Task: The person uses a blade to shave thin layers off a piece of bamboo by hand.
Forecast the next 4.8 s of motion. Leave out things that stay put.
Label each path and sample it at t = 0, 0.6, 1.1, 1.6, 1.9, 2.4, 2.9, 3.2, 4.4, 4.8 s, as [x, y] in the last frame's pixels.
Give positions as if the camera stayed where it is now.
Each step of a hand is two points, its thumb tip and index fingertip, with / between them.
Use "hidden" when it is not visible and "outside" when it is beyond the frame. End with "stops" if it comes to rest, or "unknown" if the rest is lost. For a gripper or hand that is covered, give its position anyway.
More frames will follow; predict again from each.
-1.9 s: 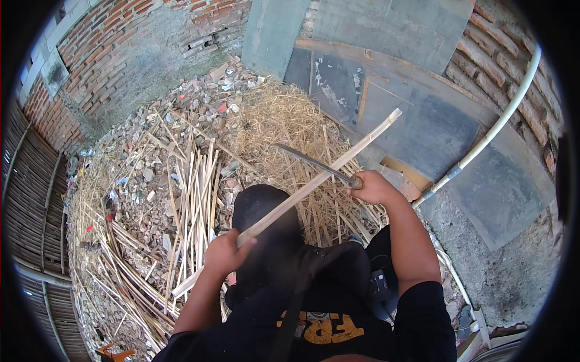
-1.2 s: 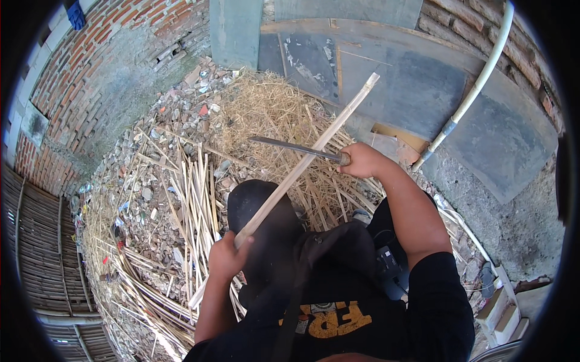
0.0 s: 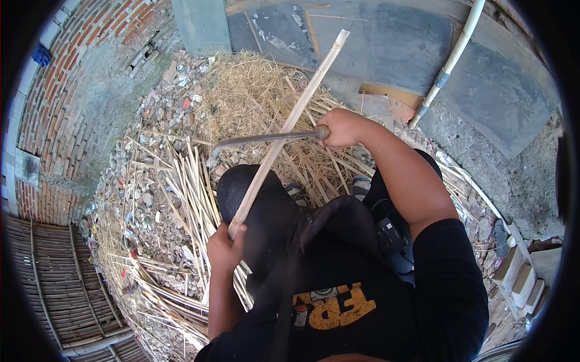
machete with wooden handle: [274, 137] [267, 154] [267, 150] [284, 103] [266, 151] [271, 129] [276, 114] [268, 138] [287, 103] [275, 121]
right hand: [323, 146]/[323, 137] [320, 153]/[320, 147] [320, 152]/[317, 144] [329, 129]/[329, 121] [322, 148]/[322, 141] [324, 142]/[323, 132] [325, 135]/[327, 127] [321, 142]/[320, 130] [331, 126]/[333, 117] [325, 138]/[324, 127]

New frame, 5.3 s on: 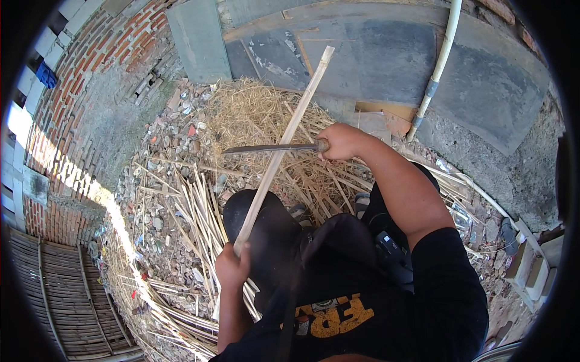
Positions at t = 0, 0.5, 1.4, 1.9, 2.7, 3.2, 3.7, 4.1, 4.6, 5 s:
machete with wooden handle: [276, 148] [278, 145] [276, 140] [275, 140] [273, 140] [272, 139] [272, 138] [275, 138] [273, 144] [267, 162]

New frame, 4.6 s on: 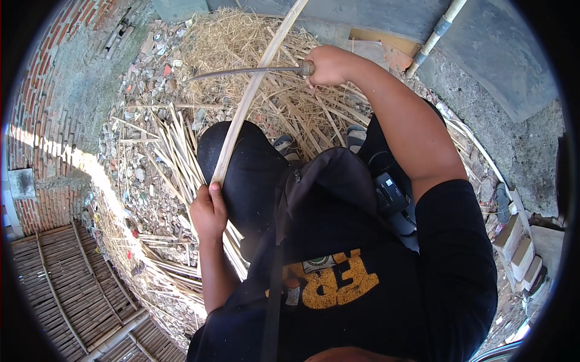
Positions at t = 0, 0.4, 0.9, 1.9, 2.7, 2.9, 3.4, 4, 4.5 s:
machete with wooden handle: [252, 70] [245, 91] [246, 84] [265, 33] [258, 37] [243, 86] [266, 21] [280, 26] [282, 32]
left hand: [215, 183]/[213, 200] [214, 183]/[211, 200] [215, 182]/[212, 199] [213, 181]/[213, 198] [213, 182]/[215, 199] [211, 184]/[216, 199] [222, 190]/[216, 199] [223, 196]/[208, 200] [224, 187]/[210, 193]
right hand: [309, 83]/[311, 73] [309, 89]/[309, 80] [307, 90]/[308, 82] [311, 64]/[315, 55] [315, 59]/[322, 50] [308, 80]/[306, 67] [321, 53]/[322, 35] [334, 53]/[333, 38] [332, 57]/[337, 46]

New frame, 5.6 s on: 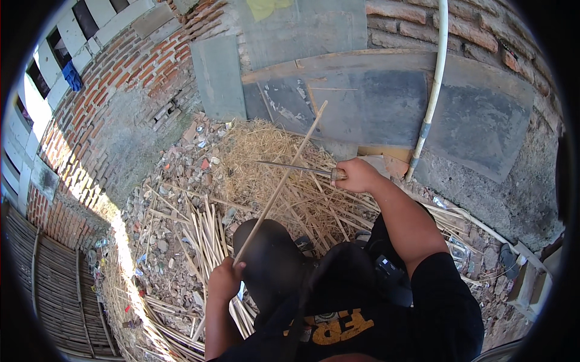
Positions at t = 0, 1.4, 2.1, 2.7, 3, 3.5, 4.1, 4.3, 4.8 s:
long flat bamboo strip: [266, 210] [265, 209] [267, 214] [274, 224] [280, 225] [280, 222] stops
machete with wooden handle: [304, 168] [285, 177] [279, 205] [278, 209] [303, 160] [300, 159] [289, 171] [283, 186] [286, 170]
right hand: [334, 184]/[344, 174] [330, 188]/[326, 181] [326, 204]/[318, 194] [327, 202]/[319, 194] [333, 184]/[329, 174] [334, 185]/[331, 178] [330, 188]/[327, 182] [328, 197]/[325, 188] [330, 188]/[327, 182]

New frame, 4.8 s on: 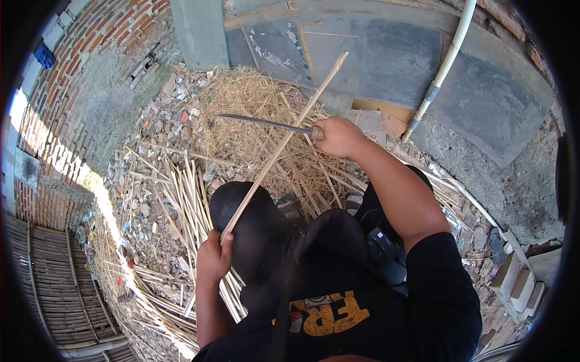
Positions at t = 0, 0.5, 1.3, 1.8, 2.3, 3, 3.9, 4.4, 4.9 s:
machete with wooden handle: [271, 123] [297, 96] [281, 116] [278, 123] [272, 143] [277, 133] [278, 133] [283, 121] [291, 106]
right hand: [322, 144]/[317, 137] [331, 127]/[332, 119] [327, 139]/[325, 129] [322, 141]/[319, 130] [320, 149]/[317, 138] [323, 146]/[324, 137] [322, 147]/[325, 139] [327, 142]/[327, 135] [330, 134]/[325, 125]

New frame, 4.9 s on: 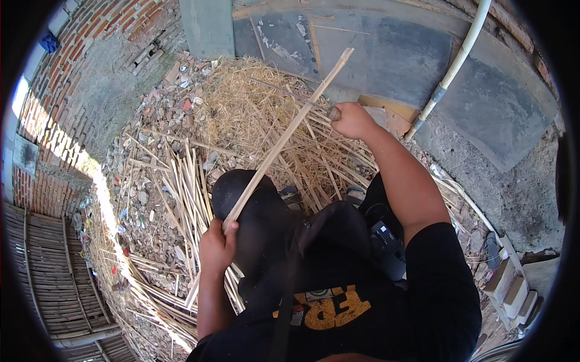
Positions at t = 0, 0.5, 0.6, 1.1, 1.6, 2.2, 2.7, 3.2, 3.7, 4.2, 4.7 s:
long flat bamboo strip: [261, 171] [258, 169] [262, 167] [252, 164] [252, 164] [268, 161] [263, 169] [258, 162] [253, 159] [257, 165] [262, 164]
machete with wooden handle: [297, 97] [289, 100] [312, 92] [286, 91] [266, 163] [277, 139] [312, 77] [291, 99] [261, 159] [275, 128] [298, 101]
right hand: [335, 127]/[330, 118] [331, 132]/[328, 125] [339, 121]/[337, 114] [334, 123]/[328, 117] [322, 147]/[312, 139] [331, 140]/[330, 132] [343, 115]/[345, 106] [328, 128]/[330, 122] [317, 152]/[311, 146] [326, 140]/[324, 132] [336, 127]/[338, 120]

